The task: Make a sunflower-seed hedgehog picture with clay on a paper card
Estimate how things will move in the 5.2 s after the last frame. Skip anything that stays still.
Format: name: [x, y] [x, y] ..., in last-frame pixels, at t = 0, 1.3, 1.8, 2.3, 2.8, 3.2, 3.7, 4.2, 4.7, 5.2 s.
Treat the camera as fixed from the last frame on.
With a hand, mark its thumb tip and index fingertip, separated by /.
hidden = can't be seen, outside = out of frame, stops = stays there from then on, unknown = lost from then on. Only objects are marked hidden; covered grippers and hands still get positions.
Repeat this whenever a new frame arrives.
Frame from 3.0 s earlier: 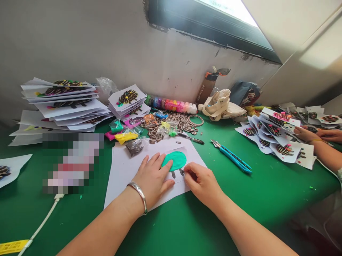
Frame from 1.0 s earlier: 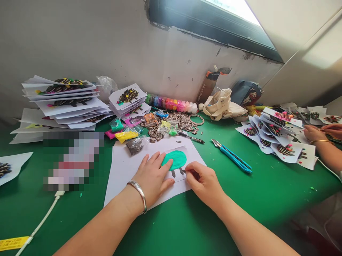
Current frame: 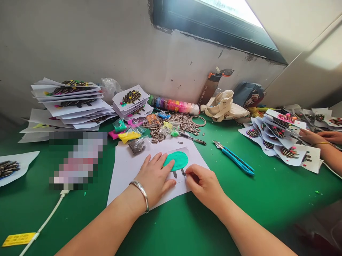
striped sunflower seed: [185, 173] [183, 171] [175, 174] [175, 174] [174, 175] [175, 175] [176, 177] [177, 178] [177, 177] [177, 173]
right hand: [190, 176]/[188, 178] [188, 173]/[183, 173] [182, 177]/[179, 179] [181, 175]/[178, 178] [180, 176]/[178, 179] [181, 177]/[177, 179] [182, 180]/[178, 182] [184, 180]/[180, 183] [183, 179]/[179, 180] [183, 176]/[180, 178]

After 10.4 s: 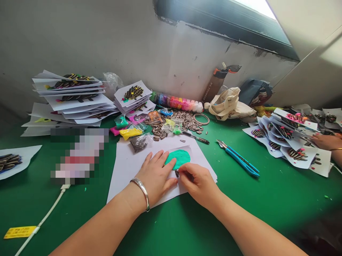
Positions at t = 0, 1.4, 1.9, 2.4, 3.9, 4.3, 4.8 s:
striped sunflower seed: [178, 171] [179, 172] [179, 171] [178, 171] [199, 148] [195, 149] hidden
right hand: [183, 174]/[179, 177] [185, 175]/[181, 177] [184, 172]/[180, 175] [184, 174]/[180, 176] [204, 150]/[199, 148] [199, 150]/[194, 151] [189, 158]/[183, 153]

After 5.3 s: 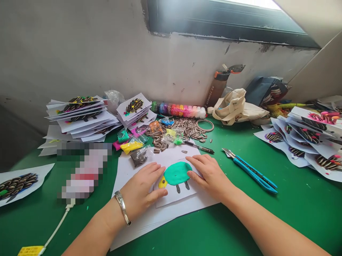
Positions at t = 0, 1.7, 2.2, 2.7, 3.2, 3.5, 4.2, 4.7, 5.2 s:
white paper card with green clay hedgehog body: [176, 180] [174, 188] stops
small plastic bag of pink clay: [137, 131] hidden [145, 134] [157, 167] [155, 181] [154, 185] [152, 182] [153, 184] [151, 181]
right hand: [190, 171]/[185, 161] [194, 171]/[188, 173] [196, 167]/[189, 168] [168, 154]/[165, 158] [169, 165]/[166, 172] [168, 169]/[169, 176] [166, 179]/[174, 180] [167, 177]/[166, 185] [167, 174]/[167, 186]

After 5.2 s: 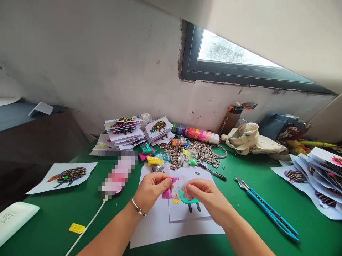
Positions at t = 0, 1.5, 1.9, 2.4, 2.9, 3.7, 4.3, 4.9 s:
small plastic bag of pink clay: [173, 190] [174, 193] [176, 194] [177, 195] [176, 194] [177, 194] [180, 186] [184, 188]
left hand: [176, 179]/[174, 187] [178, 180]/[174, 189] [181, 183]/[176, 187] [180, 182]/[177, 188] [179, 180]/[177, 189] [182, 184]/[179, 187] [183, 194]/[183, 190] [180, 193]/[184, 196]
right hand: [188, 185]/[186, 196] [184, 192]/[183, 198] [183, 192]/[191, 198] [184, 191]/[181, 194] [186, 184]/[186, 194] [185, 193]/[183, 194] [184, 185]/[183, 189] [186, 190]/[182, 188]

